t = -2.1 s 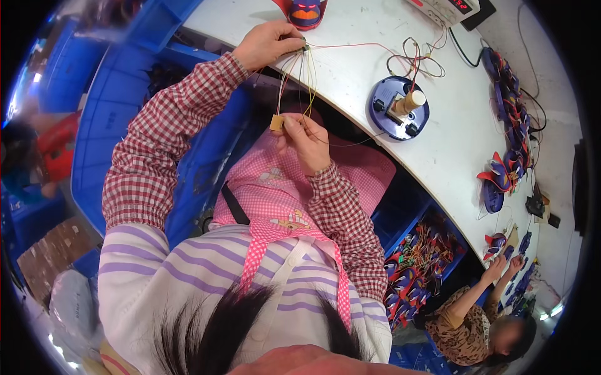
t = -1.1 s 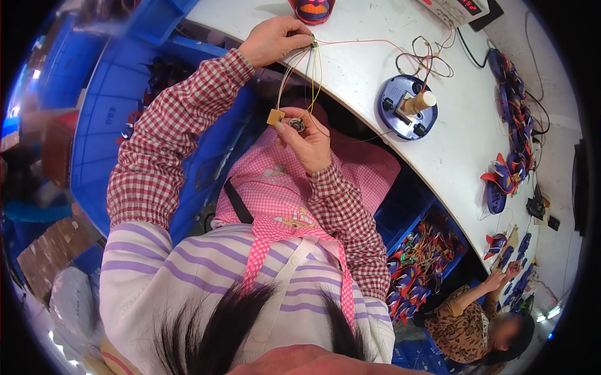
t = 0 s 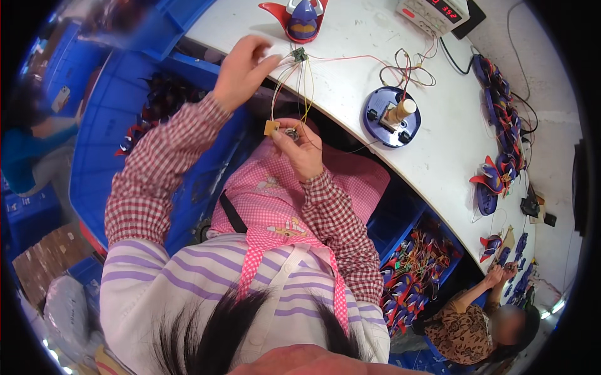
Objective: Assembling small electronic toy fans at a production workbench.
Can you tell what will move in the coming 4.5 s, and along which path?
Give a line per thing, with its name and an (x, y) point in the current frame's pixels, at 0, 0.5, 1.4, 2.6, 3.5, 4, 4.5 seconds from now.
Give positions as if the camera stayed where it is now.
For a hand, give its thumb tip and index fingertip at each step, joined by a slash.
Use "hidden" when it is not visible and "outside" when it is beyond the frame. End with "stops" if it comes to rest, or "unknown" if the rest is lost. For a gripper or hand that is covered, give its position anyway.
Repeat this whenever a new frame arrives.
purple toy head with red collar: (302, 21) (302, 21) (302, 21) (306, 20) (392, 96) (89, 119) (187, 124)
round purple toy base: (392, 117) (392, 117) (388, 115) (393, 111) (395, 126) (131, 113) (199, 149)
wire harness with small circuit boards: (291, 93) (283, 94) (276, 76) (276, 76) (184, 107) (156, 120) hidden
left hand: (278, 65)/(275, 58) (268, 122)/(267, 133) (371, 137)/(385, 80) (306, 45)/(284, 16) (388, 122)/(377, 86) (116, 121)/(111, 102) (199, 115)/(200, 105)
right hand: (275, 136)/(275, 124) (278, 133)/(279, 124) (352, 184)/(360, 155) (311, 82)/(324, 57) (414, 111)/(422, 103) (296, 106)/(292, 79) (338, 153)/(340, 143)

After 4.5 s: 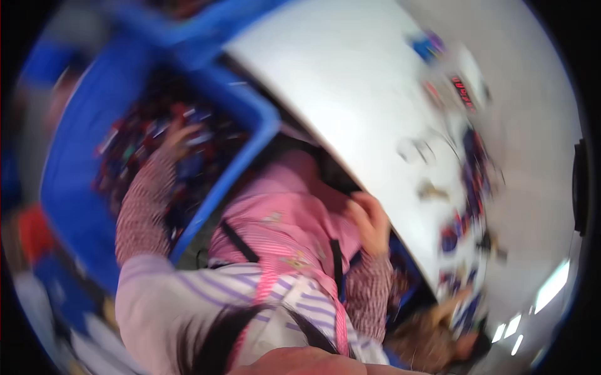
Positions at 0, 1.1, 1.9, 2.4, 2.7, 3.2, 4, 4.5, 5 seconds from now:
wired test probe with wooden handle: (432, 191) (432, 191) (432, 191) (432, 191) (432, 191) (433, 185) (412, 186) (411, 180) (410, 182)
purple toy head with red collar: hidden (450, 228) (444, 216) (364, 85) (365, 86) (373, 92) stops
round purple toy base: (450, 240) (423, 242) (421, 277) (391, 195) (395, 172) (399, 176) (399, 181) stops
wire harness with small circuit boards: hidden hidden (414, 225) (319, 133) (321, 133) (321, 133) (321, 133) (325, 134) (328, 135)
left hand: (199, 127)/(199, 114) (433, 228)/(460, 220) (414, 187)/(459, 200) (339, 68)/(374, 76) (345, 73)/(384, 82) (398, 153)/(390, 140) (394, 153)/(391, 147) (400, 147)/(397, 136) (311, 129)/(309, 125)
right hand: (353, 208)/(354, 198) (431, 244)/(433, 239) (431, 282)/(435, 271) (409, 188)/(406, 180) (410, 174)/(415, 167) (431, 182)/(435, 179) (405, 184)/(414, 181) (404, 179)/(412, 176) (357, 131)/(363, 120)

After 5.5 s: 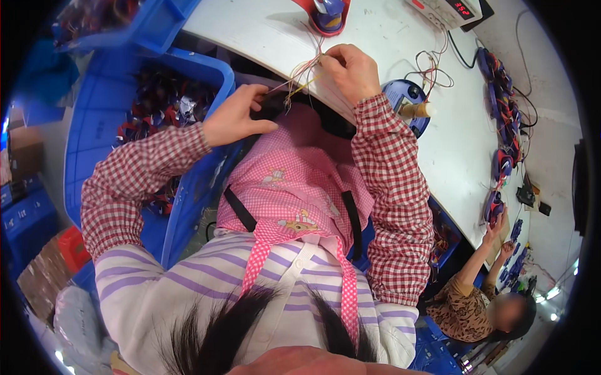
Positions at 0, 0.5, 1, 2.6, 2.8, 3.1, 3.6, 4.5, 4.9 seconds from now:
wire harness with small circuit boards: (302, 79) (299, 85) (301, 85) (294, 77) (300, 80) (308, 81) (307, 81) (315, 74) (315, 74)
left hand: (270, 119)/(270, 93) (291, 129)/(302, 120) (280, 124)/(291, 125) (272, 111)/(277, 112) (272, 112)/(278, 113) (277, 111)/(283, 113) (278, 113)/(282, 118) (344, 133)/(352, 87) (395, 132)/(404, 82)
right hand: (324, 61)/(327, 59) (320, 125)/(324, 111) (316, 112)/(319, 96) (325, 57)/(328, 54) (334, 61)/(340, 51) (297, 116)/(299, 108) (294, 114)/(295, 111) (408, 126)/(432, 117) (402, 106)/(410, 101)

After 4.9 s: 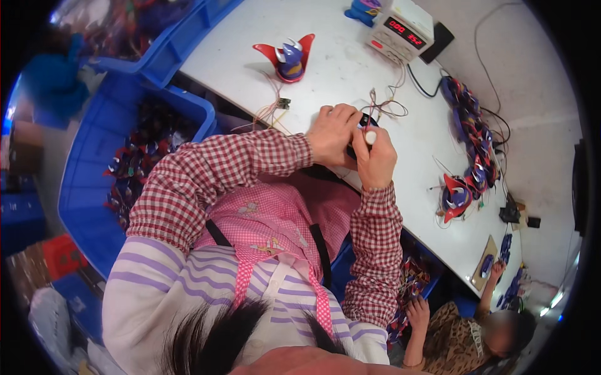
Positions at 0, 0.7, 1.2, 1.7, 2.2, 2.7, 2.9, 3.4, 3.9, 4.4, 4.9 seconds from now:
wired test probe with wooden handle: (369, 139) (412, 145) stops
purple toy head with red collar: (290, 61) (287, 59) (297, 55) (368, 127) (98, 124) hidden hidden hidden hidden hidden hidden
round purple toy base: (361, 136) (357, 141) (357, 141) (367, 154) (130, 108) hidden hidden hidden hidden hidden hidden
wire harness with small circuit boards: (274, 113) (274, 113) (295, 115) (210, 121) (148, 133) hidden hidden hidden hidden hidden hidden
purple toy head with red collar: (456, 196) (456, 196) (456, 196) (456, 196) (456, 196) (456, 196) (456, 196) (456, 196) (438, 195) (417, 193) (368, 129)
round purple toy base: hidden hidden hidden hidden hidden hidden hidden (446, 199) (446, 199) (418, 218) (436, 248)
wire harness with small circuit boards: hidden hidden hidden hidden hidden hidden hidden hidden hidden (391, 217) (381, 184)
left hand: (355, 161)/(360, 115) (295, 80)/(269, 56) (303, 67)/(297, 59) (370, 150)/(354, 120) (105, 135)/(104, 115) (153, 138)/(144, 134) (143, 138)/(134, 142) (385, 218)/(399, 200) (442, 208)/(455, 187) (409, 205)/(423, 179) (367, 143)/(376, 116)
right hand: (355, 135)/(364, 130) (401, 130)/(418, 123) (309, 110)/(313, 104) (391, 140)/(396, 126) (259, 94)/(244, 84) (291, 175)/(291, 168) (384, 192)/(389, 184) (470, 179)/(470, 179) (457, 169)/(456, 163) (433, 214)/(437, 198) (452, 236)/(449, 230)

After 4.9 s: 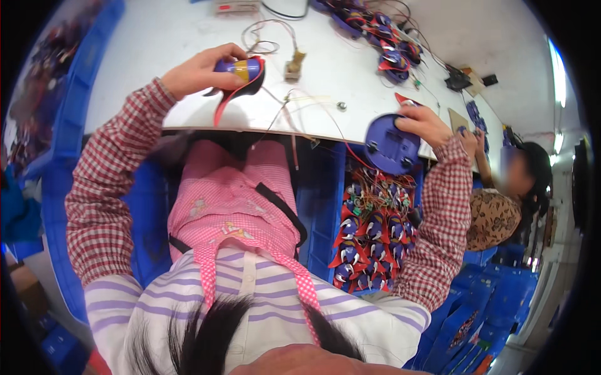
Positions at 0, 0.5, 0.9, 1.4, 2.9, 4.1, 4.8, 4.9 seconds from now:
wired test probe with wooden handle: (295, 66) (295, 66) (295, 66) (306, 64) (251, 74) (235, 70) stops
purple toy head with red collar: (239, 75) (146, 70) (152, 50) stops
round purple toy base: (393, 144) (270, 97) (271, 89) (271, 91) (254, 80) (237, 78) stops
wire harness with small circuit boards: (291, 114) (188, 103) (188, 103) (188, 103) (188, 103) (180, 105) stops
left hand: (240, 86)/(244, 61) (144, 73)/(154, 62) (164, 56)/(174, 50) (274, 73)/(280, 64) (238, 62)/(232, 69) (180, 141)/(183, 145) (153, 87)/(154, 79) (161, 83)/(162, 77)
right hand: (396, 123)/(392, 119) (288, 96)/(284, 96) (283, 88)/(288, 99) (298, 61)/(312, 56) (247, 78)/(250, 68) (198, 151)/(197, 140) (184, 134)/(184, 124) (184, 135)/(183, 126)

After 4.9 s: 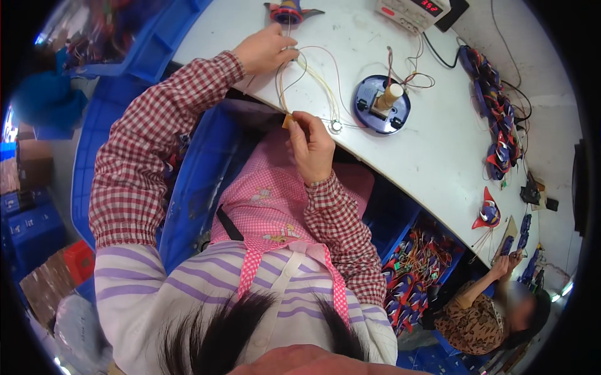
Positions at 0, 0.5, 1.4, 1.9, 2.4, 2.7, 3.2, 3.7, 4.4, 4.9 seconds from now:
left hand: (287, 51)/(289, 44) (287, 51)/(283, 43) (279, 119)/(279, 124) (278, 121)/(278, 128) (274, 113)/(274, 118) (271, 112)/(273, 113) (274, 114)/(283, 105) (271, 114)/(278, 109) (274, 118)/(275, 110) (276, 120)/(277, 112)
right hand: (292, 125)/(295, 114) (290, 125)/(293, 116) (289, 127)/(292, 117) (299, 59)/(304, 52) (293, 56)/(301, 60) (295, 55)/(303, 60) (296, 51)/(304, 47) (285, 126)/(282, 114) (336, 132)/(343, 121) (335, 133)/(337, 117)

